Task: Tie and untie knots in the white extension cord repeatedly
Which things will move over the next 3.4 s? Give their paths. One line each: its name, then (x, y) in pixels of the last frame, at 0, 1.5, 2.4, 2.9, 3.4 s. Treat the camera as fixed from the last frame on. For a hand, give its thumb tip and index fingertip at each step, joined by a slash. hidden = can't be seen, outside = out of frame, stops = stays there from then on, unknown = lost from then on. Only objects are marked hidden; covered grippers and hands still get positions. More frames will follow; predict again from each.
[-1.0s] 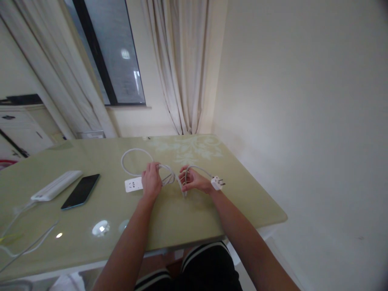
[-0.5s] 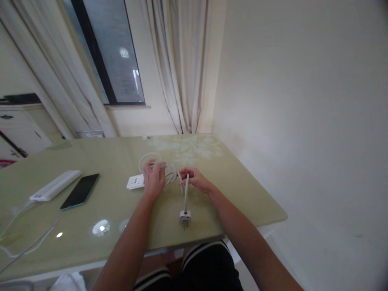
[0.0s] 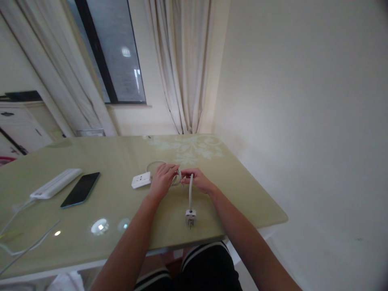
white extension cord: (173, 177) (175, 181) (176, 173) (180, 170) (176, 170)
left hand: (175, 173)/(179, 167) (172, 170)/(172, 171) (169, 172)/(170, 168) (183, 180)/(182, 168) (179, 175)/(180, 165)
right hand: (180, 183)/(178, 177) (215, 153)/(203, 163) (190, 167)/(194, 163) (185, 168)/(189, 164) (208, 155)/(202, 159)

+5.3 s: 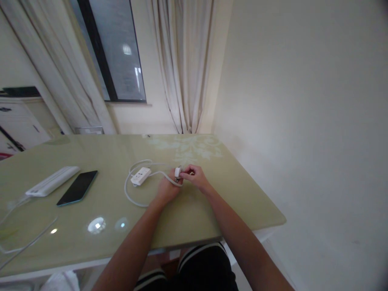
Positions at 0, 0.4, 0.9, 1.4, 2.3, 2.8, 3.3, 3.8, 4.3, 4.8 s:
white extension cord: (162, 175) (161, 174) (170, 169) (169, 169) (171, 168) (163, 173) (173, 172) (181, 174) stops
left hand: (183, 176)/(183, 172) (182, 173)/(178, 169) (176, 183)/(177, 174) (157, 163)/(148, 155) (166, 168)/(161, 166) (108, 173)/(112, 176) (137, 162)/(139, 167) (127, 164)/(115, 168) (142, 168)/(138, 169) (164, 165)/(167, 165)
right hand: (180, 174)/(184, 176) (173, 191)/(175, 170) (199, 158)/(200, 159) (200, 157)/(196, 162) (200, 157)/(192, 165) (206, 157)/(201, 167) (214, 158)/(213, 167) (223, 157)/(220, 165) (219, 155)/(214, 161) (197, 162)/(197, 160)

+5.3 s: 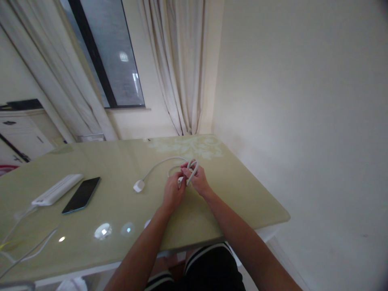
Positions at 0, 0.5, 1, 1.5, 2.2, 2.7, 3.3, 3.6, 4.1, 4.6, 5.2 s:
white extension cord: (182, 174) (180, 173) (179, 172) (178, 177) (180, 176) (185, 175) (188, 180) (191, 181) (188, 183) (188, 182) (184, 177)
left hand: (184, 178)/(185, 175) (178, 172)/(177, 169) (167, 171)/(169, 169) (169, 174)/(171, 169) (171, 176)/(173, 170) (166, 177)/(170, 171) (166, 177)/(169, 173) (177, 177)/(175, 178) (174, 177)/(173, 179) (176, 180)/(176, 182) (165, 175)/(160, 173)
right hand: (183, 170)/(183, 168) (186, 166)/(186, 173) (197, 169)/(194, 171) (211, 192)/(209, 193) (200, 215)/(196, 194) (237, 169)/(224, 160) (252, 193)/(243, 178) (235, 191)/(227, 185) (206, 225)/(201, 219) (235, 158)/(222, 178) (248, 157)/(244, 162)

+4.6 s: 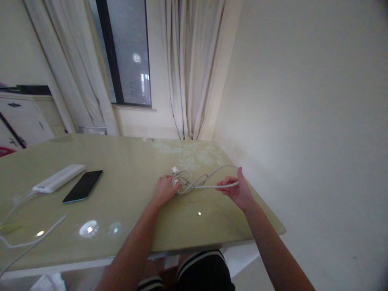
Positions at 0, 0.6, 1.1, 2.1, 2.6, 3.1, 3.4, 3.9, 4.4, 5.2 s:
white extension cord: (190, 185) (187, 180) (188, 180) (182, 180) (183, 177) (184, 176) (183, 174) (185, 173) (187, 168) (192, 172)
left hand: (178, 182)/(177, 184) (167, 176)/(162, 174) (178, 179)/(180, 176) (165, 169)/(167, 168) (167, 170)/(168, 172) (180, 180)/(177, 173) (169, 171)/(169, 169) (188, 187)/(190, 183) (187, 191)/(187, 186) (186, 191)/(202, 183)
right hand: (238, 167)/(224, 185) (250, 168)/(246, 172) (231, 170)/(228, 172) (183, 192)/(183, 190) (192, 180)/(191, 180) (191, 176)/(190, 175) (199, 172)/(197, 171) (216, 161)/(217, 164) (215, 162)/(216, 171) (217, 162)/(216, 172)

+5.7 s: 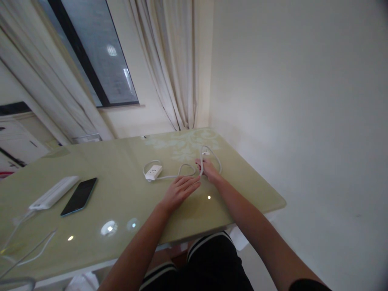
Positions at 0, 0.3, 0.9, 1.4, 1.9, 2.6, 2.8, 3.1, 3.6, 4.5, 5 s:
white extension cord: (184, 170) (184, 168) (184, 169) (181, 172) (179, 170) (175, 170) (172, 171) (173, 169) (173, 167) (180, 164) (178, 164)
left hand: (192, 189)/(202, 185) (192, 185)/(197, 178) (191, 184)/(193, 183) (164, 174)/(156, 167) (156, 166)/(157, 167) (142, 174)/(141, 173) (141, 174)/(139, 171) (162, 171)/(164, 165) (162, 174)/(164, 174) (176, 174)/(179, 170) (187, 183)/(194, 175)
right hand: (194, 159)/(198, 165) (189, 165)/(196, 171) (194, 155)/(192, 167) (195, 158)/(195, 163) (201, 153)/(199, 157) (200, 152)/(200, 154) (192, 160)/(193, 161) (183, 172)/(185, 167) (200, 156)/(202, 151) (226, 143)/(214, 146) (206, 150)/(199, 151)

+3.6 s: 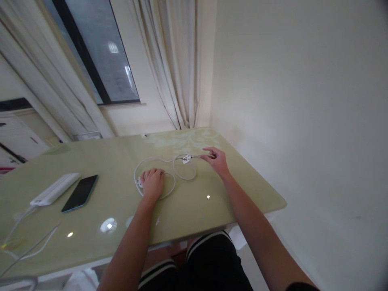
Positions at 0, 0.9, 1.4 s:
left hand: (163, 173)/(164, 173) (177, 173)/(179, 169) (187, 182)/(194, 174)
right hand: (200, 156)/(202, 150) (227, 143)/(215, 145) (206, 149)/(200, 150)

